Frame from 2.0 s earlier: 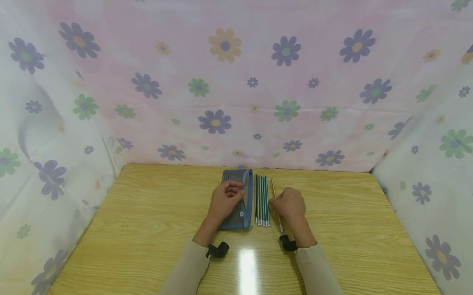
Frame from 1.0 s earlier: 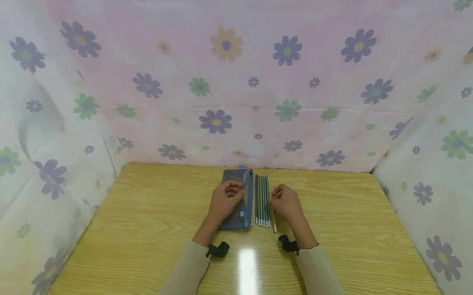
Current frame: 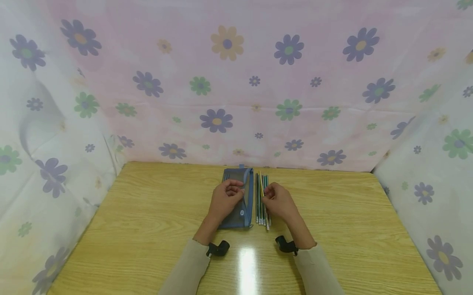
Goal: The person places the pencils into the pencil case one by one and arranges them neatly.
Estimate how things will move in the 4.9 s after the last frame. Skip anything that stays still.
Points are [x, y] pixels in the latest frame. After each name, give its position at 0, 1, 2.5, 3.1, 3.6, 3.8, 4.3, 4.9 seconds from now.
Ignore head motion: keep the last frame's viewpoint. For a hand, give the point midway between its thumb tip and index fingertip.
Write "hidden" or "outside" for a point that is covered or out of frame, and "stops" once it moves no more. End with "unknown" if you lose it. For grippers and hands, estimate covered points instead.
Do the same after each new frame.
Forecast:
yellow pencil: [264, 201] [254, 199] [249, 197] [249, 196] [246, 196] hidden hidden hidden
right hand: [259, 197] [249, 193] [245, 190] [245, 189] [244, 188] [244, 188] [250, 186] [257, 185]

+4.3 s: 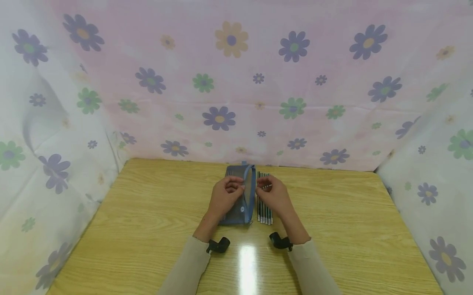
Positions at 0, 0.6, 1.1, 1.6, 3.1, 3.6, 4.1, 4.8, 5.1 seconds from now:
green striped pencil: [271, 198] [271, 198] [271, 198] [271, 198] [283, 202] [284, 198] [280, 197] [272, 196] [268, 196]
right hand: [252, 185] [259, 184] [265, 186] [266, 187] [276, 198] [279, 195] [272, 190] [266, 187] [262, 188]

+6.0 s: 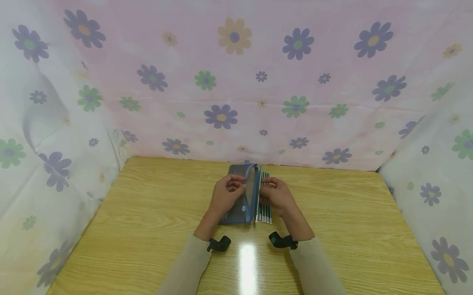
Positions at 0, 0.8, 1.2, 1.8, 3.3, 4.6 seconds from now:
right hand: [255, 184] [253, 183] [251, 184] [250, 185] [266, 184] [266, 191]

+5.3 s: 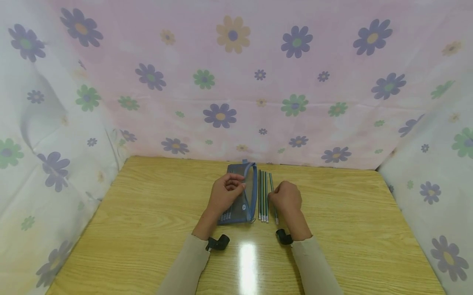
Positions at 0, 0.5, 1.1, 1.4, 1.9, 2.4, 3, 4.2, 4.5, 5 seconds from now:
green striped pencil: [274, 198] [276, 199] [278, 200] [278, 200] [275, 197] [273, 196] [269, 194] [258, 192] [257, 192] [254, 192]
right hand: [270, 198] [271, 198] [271, 199] [270, 198] [269, 196] [266, 193] [263, 192] [254, 189] stops

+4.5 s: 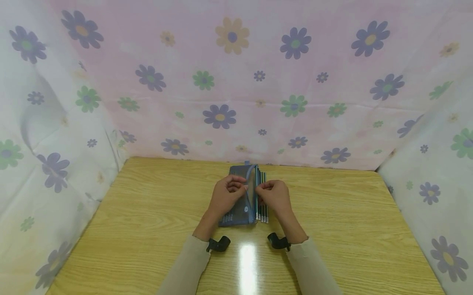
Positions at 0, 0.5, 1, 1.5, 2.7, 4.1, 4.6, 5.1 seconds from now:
right hand: [252, 189] [251, 189] [252, 189] [254, 188] [263, 191] [263, 200] stops

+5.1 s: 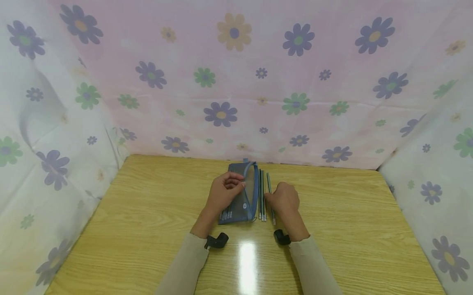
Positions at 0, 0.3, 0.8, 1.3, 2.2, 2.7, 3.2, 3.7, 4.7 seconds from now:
green striped pencil: [271, 198] [271, 198] [271, 196] [269, 194] [258, 190] [256, 190] [253, 190] hidden hidden
right hand: [266, 198] [265, 198] [265, 200] [262, 197] [255, 190] [251, 188] [249, 188] [249, 188] [256, 187]

